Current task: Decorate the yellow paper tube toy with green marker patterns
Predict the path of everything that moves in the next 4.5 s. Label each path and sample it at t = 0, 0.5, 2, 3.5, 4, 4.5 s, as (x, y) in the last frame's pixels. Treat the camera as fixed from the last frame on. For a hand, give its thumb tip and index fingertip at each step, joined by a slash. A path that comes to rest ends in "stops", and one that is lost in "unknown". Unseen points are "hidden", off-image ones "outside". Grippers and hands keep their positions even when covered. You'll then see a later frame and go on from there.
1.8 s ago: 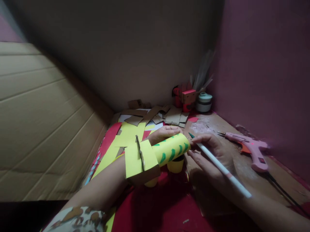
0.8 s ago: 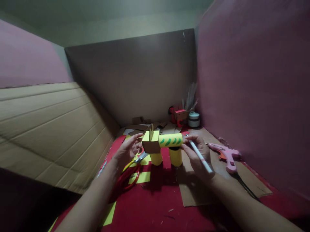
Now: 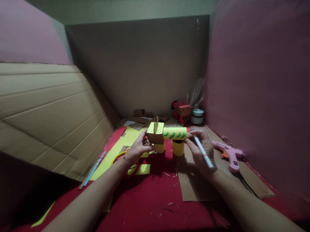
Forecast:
yellow paper tube animal toy: (168, 135) (168, 135) (167, 133) (170, 142) (168, 142) (166, 145)
white marker with green tip: (202, 150) (202, 152) (202, 155) (197, 164) (194, 163) (194, 164)
left hand: (157, 147)/(155, 128) (158, 145)/(159, 127) (156, 137)/(156, 122) (158, 141)/(157, 143) (162, 151)/(165, 153) (156, 154)/(159, 155)
right hand: (188, 135)/(187, 131) (185, 141)/(190, 137) (187, 144)/(192, 136) (183, 151)/(186, 144) (176, 151)/(180, 145) (176, 154)/(179, 147)

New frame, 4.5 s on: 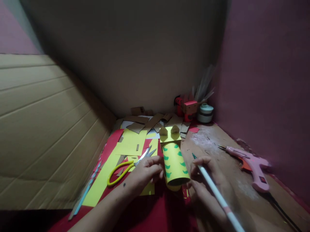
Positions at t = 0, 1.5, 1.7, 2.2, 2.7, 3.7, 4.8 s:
yellow paper tube animal toy: (173, 158) (173, 158) (174, 157) (174, 146) (157, 125) (149, 115) hidden
white marker with green tip: (218, 195) (221, 159) (224, 160) (250, 151) (228, 126) (213, 125) (231, 119)
left hand: (162, 171)/(165, 173) (163, 147)/(179, 152) (164, 145)/(178, 152) (165, 136)/(176, 138) (148, 119)/(161, 120) (139, 110)/(151, 112) unknown
right hand: (189, 176)/(193, 165) (192, 151)/(194, 153) (195, 152)/(197, 153) (210, 137)/(214, 136) (182, 125)/(185, 121) (173, 118)/(174, 115) (197, 104)/(198, 117)

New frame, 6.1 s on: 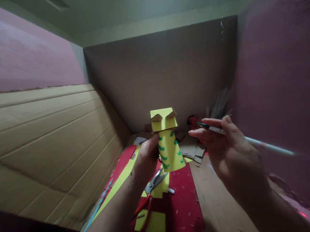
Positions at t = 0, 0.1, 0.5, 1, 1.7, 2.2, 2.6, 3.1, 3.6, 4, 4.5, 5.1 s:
yellow paper tube animal toy: (167, 140) (166, 140) (166, 140) (167, 139) (179, 167) (181, 168) (185, 170) (182, 171) (184, 174) stops
white marker with green tip: (246, 139) (238, 137) (233, 135) (226, 135) (224, 136) (219, 160) (222, 178) (222, 180) (213, 209) (223, 221) outside outside
left hand: (158, 133)/(170, 134) (158, 132)/(170, 134) (158, 131)/(169, 132) (158, 132)/(171, 132) (171, 158)/(179, 160) (172, 160)/(180, 162) (176, 163)/(184, 164) (171, 168)/(176, 169) (168, 183)/(168, 176) outside/(203, 228) outside outside
right hand: (223, 117)/(208, 122) (226, 114)/(206, 122) (214, 119)/(207, 124) (213, 118)/(209, 131) (213, 126)/(215, 131) (206, 150)/(208, 158) (210, 168)/(212, 175) (211, 170)/(215, 179) (206, 190)/(206, 215) (202, 198)/(192, 205) (202, 210)/(184, 203) (200, 224)/(183, 212)

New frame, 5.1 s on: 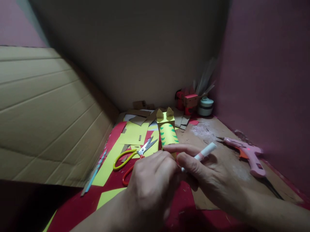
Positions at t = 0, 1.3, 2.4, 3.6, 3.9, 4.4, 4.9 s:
white marker with green tip: (195, 160) (192, 163) (192, 164) (193, 130) (195, 133) (207, 145) (208, 146)
left hand: (179, 172)/(187, 184) (181, 163)/(180, 176) (181, 170)/(181, 182) (175, 153)/(171, 141) (179, 151)/(176, 139) (178, 152)/(174, 140) (178, 154)/(175, 141)
right hand: (177, 153)/(165, 151) (182, 151)/(172, 147) (185, 153)/(179, 149) (187, 129)/(186, 128) (191, 133)/(187, 129) (194, 141)/(193, 140) (193, 142)/(191, 136)

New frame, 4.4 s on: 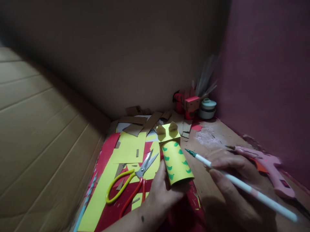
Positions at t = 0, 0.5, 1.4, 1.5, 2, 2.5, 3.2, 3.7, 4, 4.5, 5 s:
yellow paper tube animal toy: (173, 155) (174, 154) (177, 159) (178, 161) (179, 164) stops
white marker with green tip: (237, 182) (235, 179) (236, 170) (237, 172) (242, 170) (235, 163) (236, 167) (236, 168) (236, 167) (235, 171) (230, 169)
left hand: (191, 182)/(181, 159) (191, 185)/(182, 161) (195, 189)/(187, 165) (195, 192)/(187, 164) (197, 198)/(189, 168) (198, 195)/(188, 163) (197, 193)/(190, 165) (197, 194)/(190, 166) (198, 194)/(190, 165) (198, 195)/(190, 166) (198, 195)/(189, 168)
right hand: (213, 170)/(214, 172) (210, 168)/(208, 163) (207, 159)/(206, 158) (206, 161)/(203, 159) (210, 163)/(204, 165) (198, 164)/(197, 164) (199, 165)/(197, 169) (199, 164)/(196, 167) (198, 164)/(196, 167) (197, 167)/(193, 168) (195, 168)/(192, 169)

